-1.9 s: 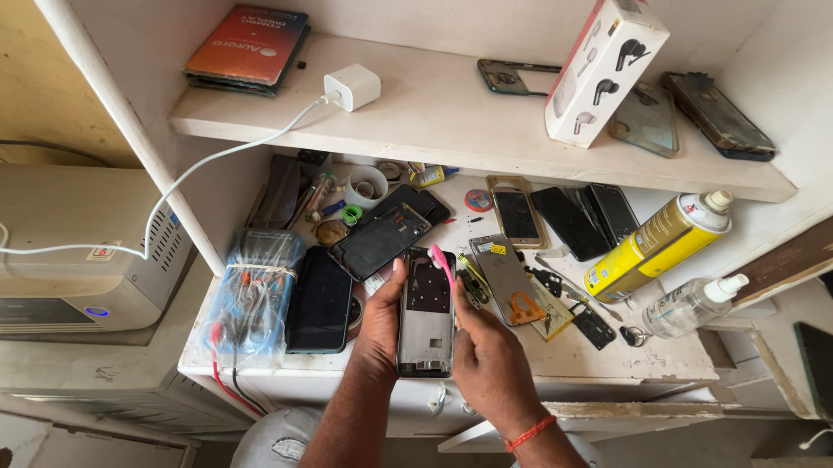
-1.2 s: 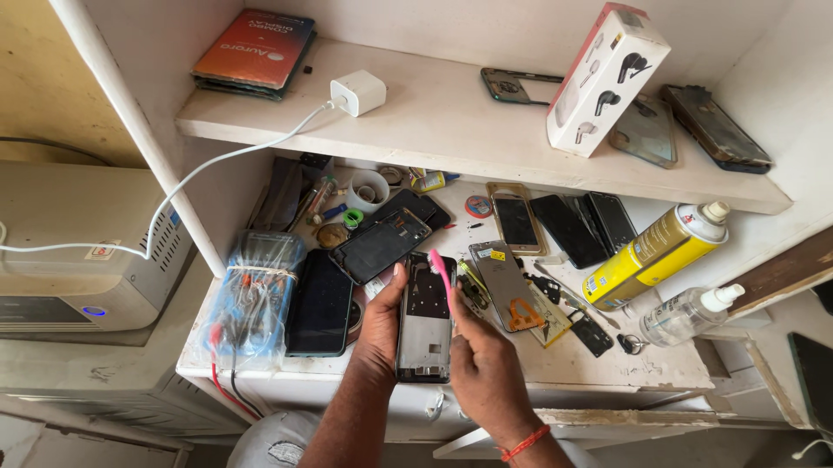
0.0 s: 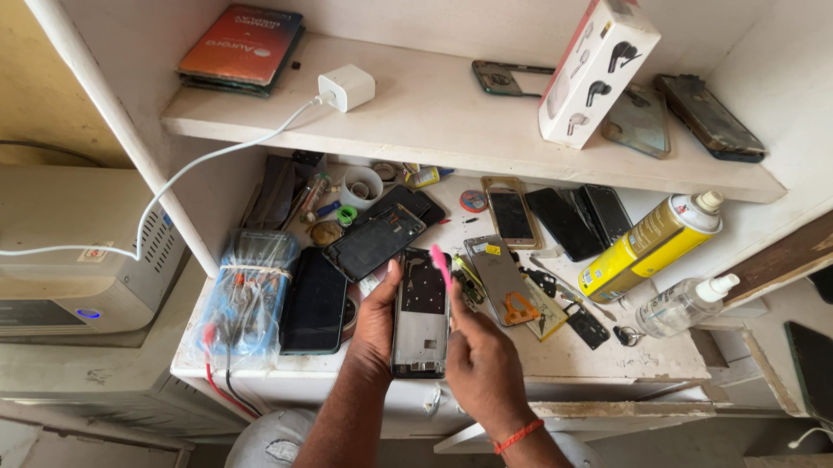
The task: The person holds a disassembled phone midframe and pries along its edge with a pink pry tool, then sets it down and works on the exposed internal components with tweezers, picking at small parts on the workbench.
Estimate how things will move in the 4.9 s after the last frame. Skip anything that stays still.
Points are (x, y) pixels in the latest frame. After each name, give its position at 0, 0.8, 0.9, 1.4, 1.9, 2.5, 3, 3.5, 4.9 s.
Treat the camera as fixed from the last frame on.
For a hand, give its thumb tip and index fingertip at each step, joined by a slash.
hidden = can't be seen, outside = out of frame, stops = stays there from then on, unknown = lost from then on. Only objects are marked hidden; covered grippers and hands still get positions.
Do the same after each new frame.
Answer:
pink toothbrush: (448, 277) (468, 286) (468, 289) (435, 293) (430, 282) (445, 281) (444, 280) (461, 283) (444, 276)
left hand: (390, 262)/(427, 266) (396, 265)/(441, 270) (396, 267)/(441, 273) (397, 270)/(439, 279) (403, 267)/(448, 278) (400, 266)/(437, 277) (397, 269)/(431, 281) (388, 269)/(435, 276) (389, 265)/(423, 275)
right hand: (456, 335)/(451, 284) (471, 321)/(473, 285) (472, 327)/(474, 289) (451, 333)/(446, 290) (437, 328)/(433, 288) (447, 322)/(444, 284) (459, 334)/(450, 287) (462, 321)/(463, 282) (451, 333)/(449, 281)

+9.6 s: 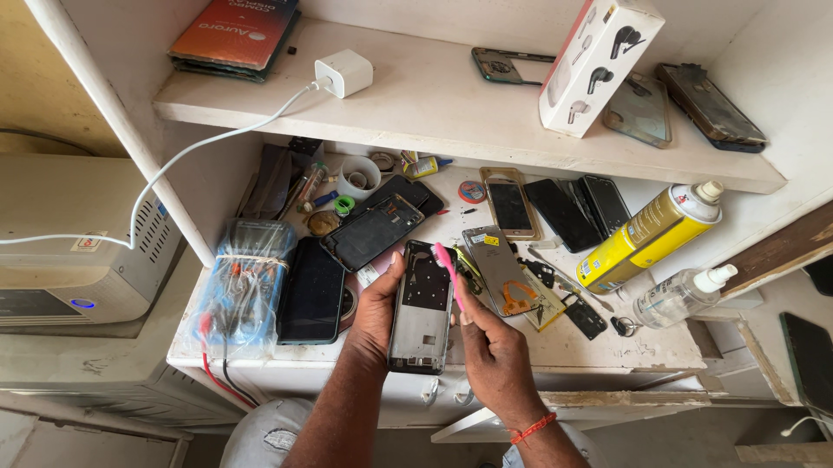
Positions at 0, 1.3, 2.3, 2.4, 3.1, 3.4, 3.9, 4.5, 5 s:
pink toothbrush: (453, 274) (451, 272) (469, 273) (469, 272) (411, 310) (410, 381) (435, 376) (457, 314) (460, 261)
left hand: (395, 253)/(434, 259) (399, 249)/(440, 260) (397, 248)/(440, 255) (397, 248)/(439, 256) (390, 243)/(438, 252) (384, 243)/(437, 249) (383, 241)/(436, 249) (385, 243)/(434, 251) (395, 242)/(438, 258)
right hand: (461, 317)/(459, 279) (463, 315)/(456, 276) (472, 315)/(473, 277) (470, 310)/(471, 272) (434, 366)/(426, 316) (449, 433)/(425, 395) (463, 424)/(453, 387) (473, 369)/(470, 320) (468, 311)/(466, 268)

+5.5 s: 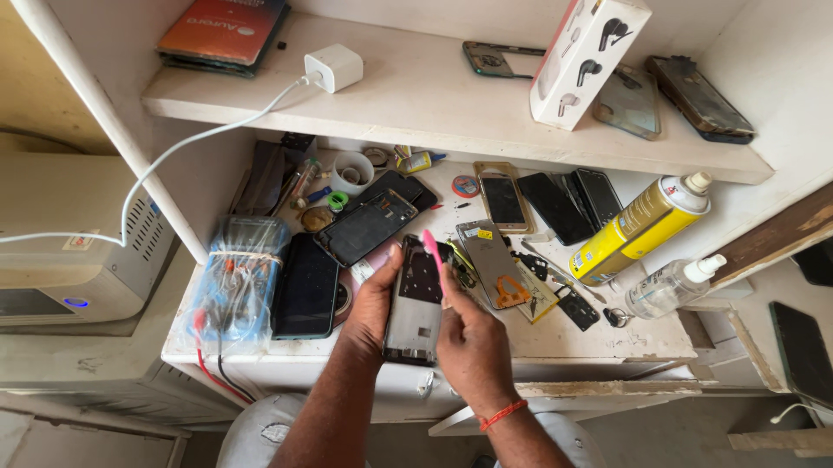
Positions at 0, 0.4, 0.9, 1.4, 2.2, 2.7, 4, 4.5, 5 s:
pink toothbrush: (439, 263) (440, 261) (442, 323) (398, 357) (407, 382) (423, 384) (495, 366) (489, 347) (455, 294)
left hand: (394, 243)/(429, 257) (392, 243)/(429, 256) (372, 242)/(423, 246) stops
right hand: (447, 305)/(440, 261) (453, 314)/(448, 270) (463, 384)/(457, 331) (433, 408)/(414, 359) (452, 439)/(421, 385) (449, 433)/(433, 390) (493, 412)/(502, 370) (500, 399)/(501, 355) (457, 303)/(453, 260)

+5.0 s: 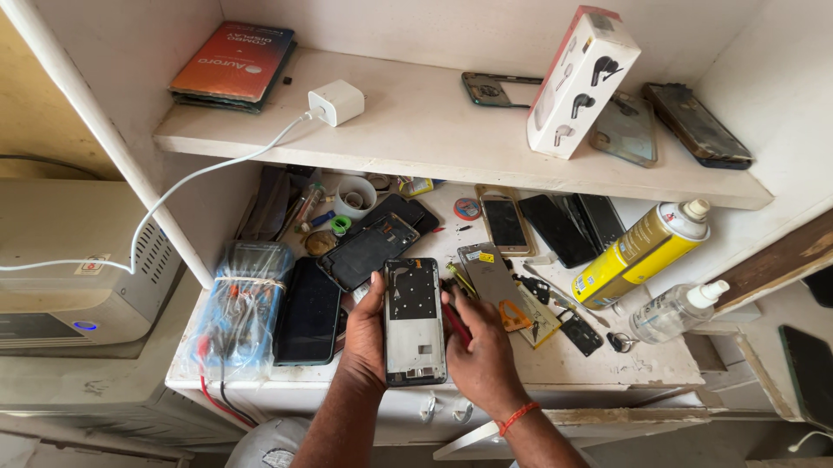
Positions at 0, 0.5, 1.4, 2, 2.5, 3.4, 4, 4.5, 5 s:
phone midframe: (414, 322) (424, 319) (406, 299) (421, 317) (438, 329) (458, 278) (425, 290) (416, 306) (405, 308)
pink toothbrush: (456, 322) (422, 300) stops
black phone screen panel: (368, 251) (368, 251) (368, 251) (368, 251) (368, 251) (400, 261) (371, 225) stops
left hand: (373, 270)/(423, 275) (383, 276)/(422, 278) (377, 274)/(427, 281) (378, 272)/(427, 274) (391, 275)/(427, 282) (406, 304)/(361, 236) (447, 350)/(375, 277) (404, 309)/(404, 301) (392, 311)/(397, 294)
right hand: (459, 329)/(454, 286) (437, 318)/(429, 315) (404, 327)/(408, 289) (459, 323)/(455, 332) (459, 302)/(447, 306) (483, 275)/(474, 272) (450, 280)/(453, 266) (480, 279)/(479, 268) (485, 306)/(522, 300)

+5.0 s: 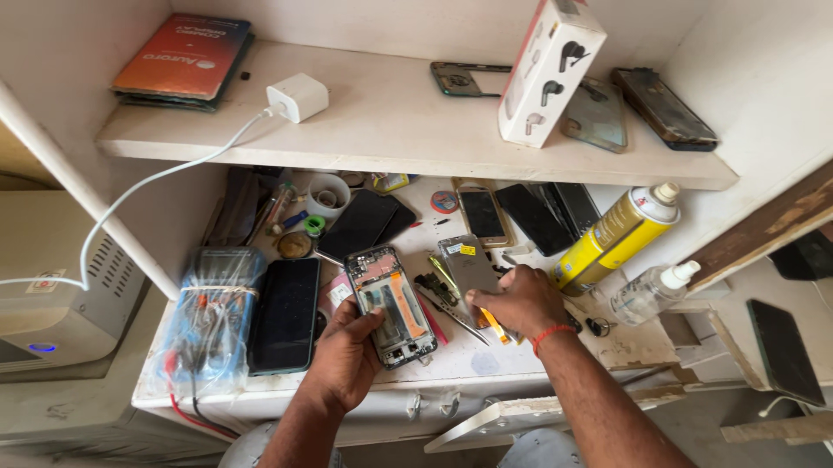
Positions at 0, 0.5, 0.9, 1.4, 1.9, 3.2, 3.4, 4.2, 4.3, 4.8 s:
silver display panel with orange flex cable: (474, 277) (474, 249) (381, 306) (371, 317) (363, 314) (359, 312) (354, 310) stops
metal tweezers: (459, 322) (459, 322) (455, 320) (449, 317) (443, 315) (508, 290) stops
small black speaker module: (428, 287) (428, 287) (428, 287) (428, 287) (428, 287) (428, 287) (428, 287) (394, 269) (386, 263) (346, 305)
small green circuit board: (442, 290) (442, 290) (442, 290) (442, 290) (442, 290) (442, 290) (442, 290) (414, 274) stops
left hand: (378, 310)/(382, 292) (371, 305)/(380, 287) (361, 311)/(375, 290) (372, 310)/(375, 287) (354, 307)/(359, 287) (347, 305)/(358, 287) (344, 305)/(353, 285) (331, 296)/(356, 283) (328, 292)/(364, 284) (346, 306)/(355, 284)
right hand: (471, 298)/(506, 290) (492, 260)/(506, 256) (409, 301)/(422, 308) (420, 295)/(432, 305) (455, 329)/(461, 323) (522, 308)/(526, 310) (496, 304)/(505, 295) (420, 288)/(423, 287) (416, 290)/(420, 287) (415, 282)/(417, 282)

